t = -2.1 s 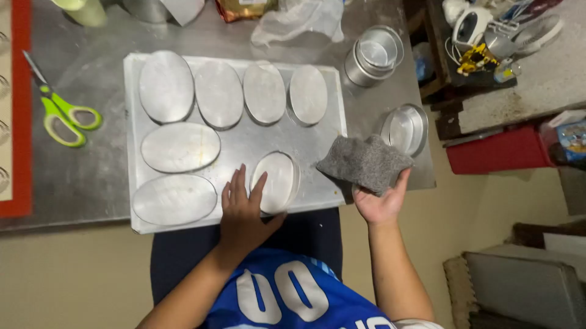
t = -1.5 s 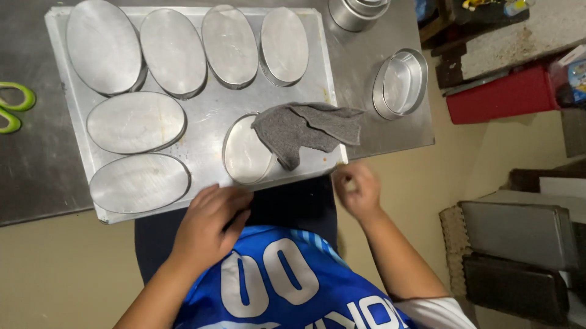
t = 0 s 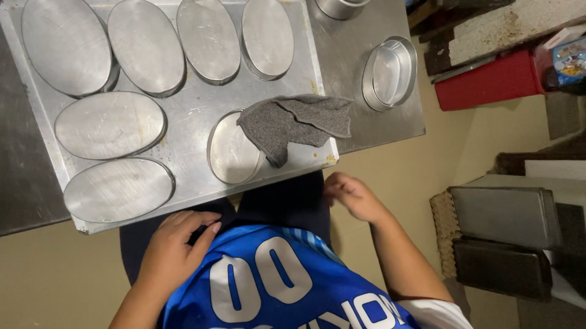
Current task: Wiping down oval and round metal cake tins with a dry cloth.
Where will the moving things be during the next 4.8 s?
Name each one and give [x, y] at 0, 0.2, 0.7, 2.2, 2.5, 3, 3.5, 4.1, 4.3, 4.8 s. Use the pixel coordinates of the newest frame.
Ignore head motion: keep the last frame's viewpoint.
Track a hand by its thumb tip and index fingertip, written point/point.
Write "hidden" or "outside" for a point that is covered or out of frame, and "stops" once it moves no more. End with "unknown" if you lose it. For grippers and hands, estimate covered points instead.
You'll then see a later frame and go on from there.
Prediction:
left hand: [216, 228]/[214, 219] [217, 230]/[215, 219] [217, 227]/[217, 215] [263, 224]/[269, 227] [263, 224]/[268, 229] [262, 229]/[268, 230] [276, 240]/[267, 234] [271, 243]/[270, 240] [261, 224]/[268, 228] [273, 242]/[267, 234]
right hand: [331, 191]/[329, 194] [382, 162]/[375, 165] [424, 161]/[430, 156] [277, 225]/[286, 217] [275, 227]/[285, 223] [275, 228]/[284, 225] [273, 226]/[280, 224] [274, 233]/[283, 219] [276, 227]/[282, 217] [274, 229]/[273, 216]

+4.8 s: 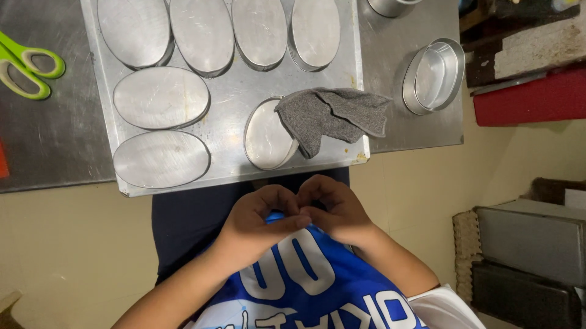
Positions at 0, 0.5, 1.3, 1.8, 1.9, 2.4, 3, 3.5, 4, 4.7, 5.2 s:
left hand: [305, 225]/[298, 217] [300, 229]/[291, 225] [288, 202]/[299, 205] [295, 213]/[296, 212] [299, 217]/[290, 210] [292, 229]/[288, 225] [289, 210]/[298, 202] [301, 228]/[309, 206] [301, 224]/[305, 190] [300, 218]/[303, 185] [284, 197]/[279, 206]
right hand: [303, 214]/[303, 202] [299, 222]/[299, 210] [303, 202]/[295, 208] [300, 210]/[295, 207] [298, 211]/[294, 206] [298, 215]/[296, 208] [309, 203]/[300, 195] [315, 203]/[316, 199] [312, 190]/[307, 185] [312, 189]/[318, 186] [396, 186]/[388, 180]

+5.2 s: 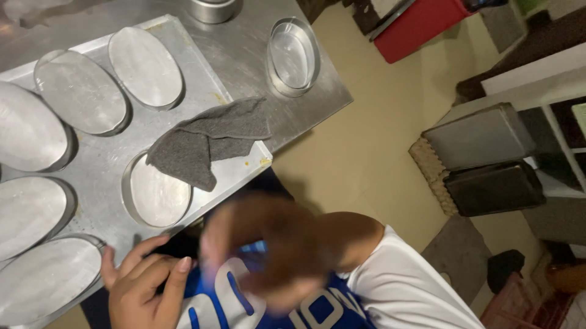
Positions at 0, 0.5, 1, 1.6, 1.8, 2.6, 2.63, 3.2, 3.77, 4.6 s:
grey cloth: [203, 143] [203, 143] [203, 143] [203, 143] [206, 146] [200, 190] [200, 188] [196, 170] [279, 133] [229, 197]
oval metal cake tin: [157, 189] [157, 189] [157, 189] [157, 189] [157, 189] [160, 195] [159, 197] [156, 204] [148, 208] [190, 222]
left hand: [188, 262]/[189, 272] [179, 257]/[176, 248] [182, 257]/[178, 243] [184, 257]/[179, 242] [184, 253]/[181, 246] [183, 237]/[119, 213] [183, 237]/[117, 215] [186, 236]/[117, 215] [179, 238]/[158, 218] [204, 252]/[199, 230]
right hand: [229, 228]/[221, 225] [262, 204]/[260, 200] [267, 194]/[269, 192] [228, 221]/[238, 215] [220, 161]/[222, 158] [164, 234]/[147, 231] [162, 235]/[146, 231] [130, 218]/[128, 210] [279, 132]/[264, 129] [217, 227]/[208, 211]

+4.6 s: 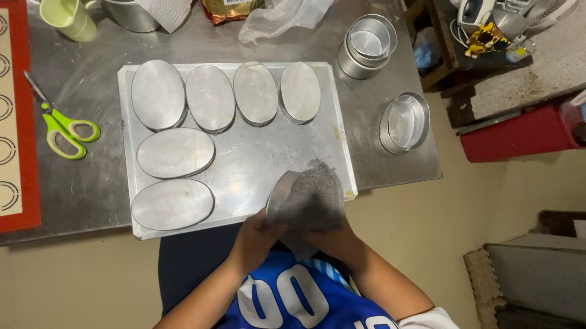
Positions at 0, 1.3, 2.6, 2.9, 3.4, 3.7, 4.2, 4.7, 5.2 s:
grey cloth: [313, 201] [309, 216] [325, 237] [295, 253] [253, 270] [286, 261] [333, 171] [304, 218] [304, 166]
oval metal cake tin: [288, 203] [302, 213] [298, 218] [295, 213] [272, 204] [268, 223] [321, 242] [280, 186] [279, 211]
left hand: [289, 230]/[288, 212] [301, 250]/[312, 239] [296, 248]/[293, 197] [286, 226]/[303, 201] [247, 225]/[266, 211] [258, 219]/[231, 167] [304, 272]/[310, 265] [279, 215]/[295, 212] [252, 220]/[269, 212]
right hand: [312, 214]/[313, 198] [318, 227]/[305, 202] [327, 189]/[305, 193] [317, 225]/[294, 210] [279, 265]/[275, 244] [306, 249]/[294, 231] [346, 190]/[342, 178] [286, 231]/[286, 195] [316, 171]/[313, 167]

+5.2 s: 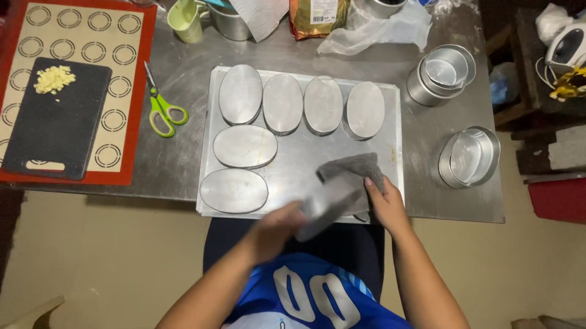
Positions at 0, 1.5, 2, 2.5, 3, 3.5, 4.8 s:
grey cloth: [355, 175] [343, 181] [355, 176] stops
oval metal cake tin: [327, 208] [243, 133] [250, 151] [256, 159] [270, 167] [246, 157] [220, 167]
oval metal cake tin: [469, 157] [469, 157] [469, 157] [477, 157] [410, 148] [307, 179] [304, 183]
left hand: [299, 213]/[316, 209] [194, 145]/[226, 127] [221, 171]/[231, 152] [225, 174]/[230, 162] [239, 176]/[250, 162] [210, 169]/[226, 151] [191, 174]/[219, 154]
right hand: [367, 182]/[364, 178] [358, 181]/[373, 165] [444, 162]/[458, 154] [468, 179]/[469, 176] [446, 177]/[437, 171] [339, 200]/[328, 194] [324, 204]/[317, 196]

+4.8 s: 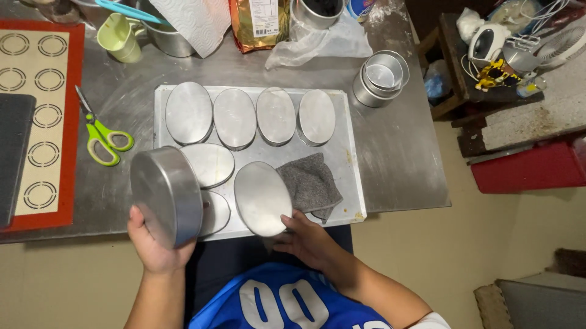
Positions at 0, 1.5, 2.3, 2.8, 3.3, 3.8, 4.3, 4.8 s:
grey cloth: [311, 186] [334, 187] [260, 189] [285, 167] [295, 202] [293, 199] [323, 190] [304, 227]
oval metal cake tin: [166, 196] [390, 157] stops
oval metal cake tin: [263, 198] [282, 211] [270, 194] [280, 192] [287, 203] [284, 201] [295, 203] [305, 209]
left hand: [133, 209]/[166, 182] [274, 226]/[275, 207] [248, 190]/[276, 180] [258, 190]/[281, 183] [275, 207]/[287, 191] [271, 199]/[284, 189] [278, 207]/[293, 199] [279, 200]/[303, 212]
right hand: [285, 218]/[277, 210] [351, 186]/[359, 184] [251, 205]/[252, 180] [274, 156]/[281, 144] [283, 215]/[294, 175] [272, 191]/[272, 176] [321, 171]/[325, 167] [244, 290]/[225, 261]

